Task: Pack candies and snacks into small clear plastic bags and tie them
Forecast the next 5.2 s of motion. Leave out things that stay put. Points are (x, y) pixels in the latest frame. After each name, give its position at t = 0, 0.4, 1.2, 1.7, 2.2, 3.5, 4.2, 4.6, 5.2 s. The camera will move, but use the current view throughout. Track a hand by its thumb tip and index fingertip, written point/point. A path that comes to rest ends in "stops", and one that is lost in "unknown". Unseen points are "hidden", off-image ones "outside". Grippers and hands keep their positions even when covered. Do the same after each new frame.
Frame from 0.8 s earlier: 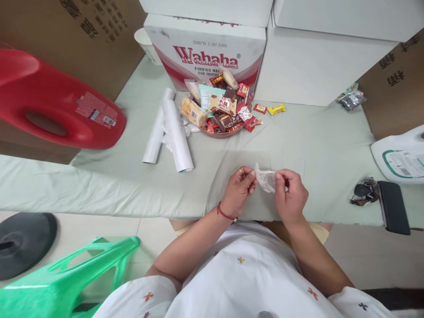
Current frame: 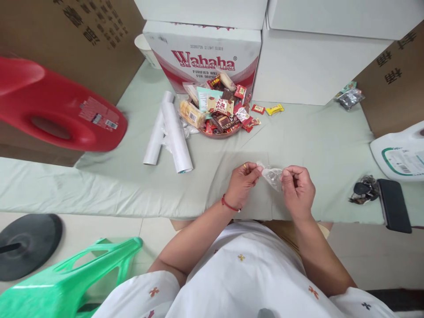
small clear plastic sheet: (273, 178) (271, 181) (270, 171) (269, 167) (266, 178) (265, 179) (265, 188) (266, 192) (268, 192)
left hand: (266, 167)/(259, 171) (263, 171)/(253, 180) (245, 175)/(241, 178) (247, 177)/(242, 179) (234, 168)/(227, 171) (249, 184)/(240, 189) (253, 197)/(241, 192) (253, 189)/(258, 193) (251, 182)/(246, 193)
right hand: (284, 172)/(283, 173) (284, 171)/(284, 173) (306, 158)/(292, 160) (283, 169)/(283, 169) (289, 169)/(290, 174) (294, 175)/(294, 180) (279, 177)/(279, 182) (282, 179)/(281, 185) (289, 184)/(284, 189)

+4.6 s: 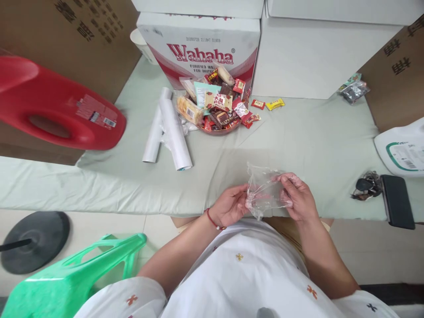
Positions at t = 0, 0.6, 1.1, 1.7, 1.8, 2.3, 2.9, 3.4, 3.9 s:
small clear plastic sheet: (265, 189) (268, 189) (273, 187) (276, 190) (277, 190) (288, 190) (275, 181) (277, 181) (278, 184)
left hand: (252, 186)/(257, 190) (251, 179)/(246, 190) (239, 172)/(234, 184) (253, 167)/(252, 165) (254, 167)/(254, 169) (250, 166)/(242, 166) (226, 153)/(228, 157) (254, 175)/(256, 173) (259, 178)/(254, 178)
right hand: (282, 176)/(281, 182) (288, 181)/(284, 185) (298, 180)/(291, 185) (295, 184)/(290, 188) (296, 184)/(291, 188) (319, 186)/(311, 191) (303, 177)/(298, 182) stops

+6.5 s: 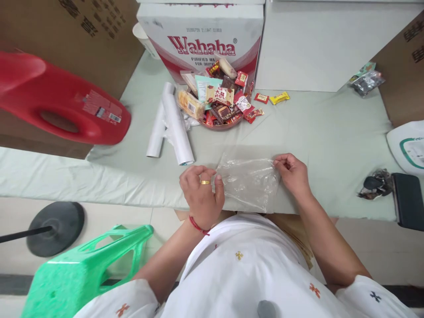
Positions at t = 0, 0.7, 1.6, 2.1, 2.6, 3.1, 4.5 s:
small clear plastic sheet: (247, 182) (257, 178) (254, 175) (248, 172) stops
left hand: (217, 176)/(214, 172) (244, 196)/(247, 179) (247, 197)/(247, 178) (239, 197)/(236, 178) (241, 165)/(241, 153) (242, 168)/(238, 151) (241, 168)/(238, 151)
right hand: (275, 162)/(274, 163) (295, 156)/(293, 155) (255, 137)/(263, 139) (237, 136)/(242, 138) (236, 136)/(236, 133) (266, 140)/(271, 140) (267, 147)/(273, 149)

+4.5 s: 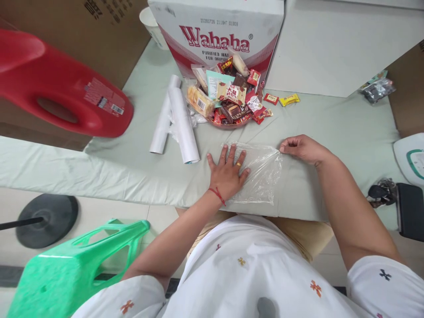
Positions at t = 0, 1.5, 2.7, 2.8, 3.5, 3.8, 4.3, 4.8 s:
right hand: (277, 150)/(281, 152) (281, 149)/(284, 152) (274, 148)/(278, 136) (267, 149)/(269, 143) (268, 197)/(280, 210) (272, 202)/(275, 208) (281, 202)/(285, 209) (271, 203)/(271, 205)

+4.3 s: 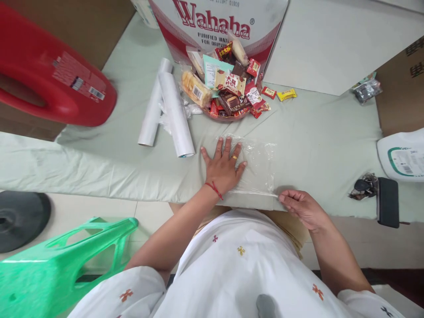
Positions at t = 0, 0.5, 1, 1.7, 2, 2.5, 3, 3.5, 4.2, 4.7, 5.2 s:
right hand: (278, 196)/(281, 203) (268, 197)/(267, 199) (283, 200)/(277, 199) (273, 187)/(274, 191) (279, 185)/(282, 191) (278, 184)/(273, 189) (280, 186)/(280, 190) (279, 179)/(275, 178) (277, 176)/(278, 182) (284, 168)/(281, 177) (275, 156)/(274, 163)

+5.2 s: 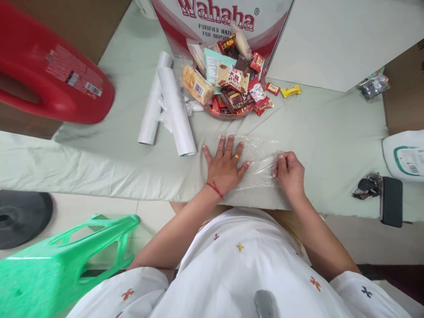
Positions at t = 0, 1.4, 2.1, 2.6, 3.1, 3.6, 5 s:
right hand: (279, 155)/(278, 162) (247, 197)/(242, 195) (244, 202)/(241, 199) (247, 195)/(242, 194) (234, 204)/(229, 205) (243, 207)/(236, 207) (247, 197)/(242, 194)

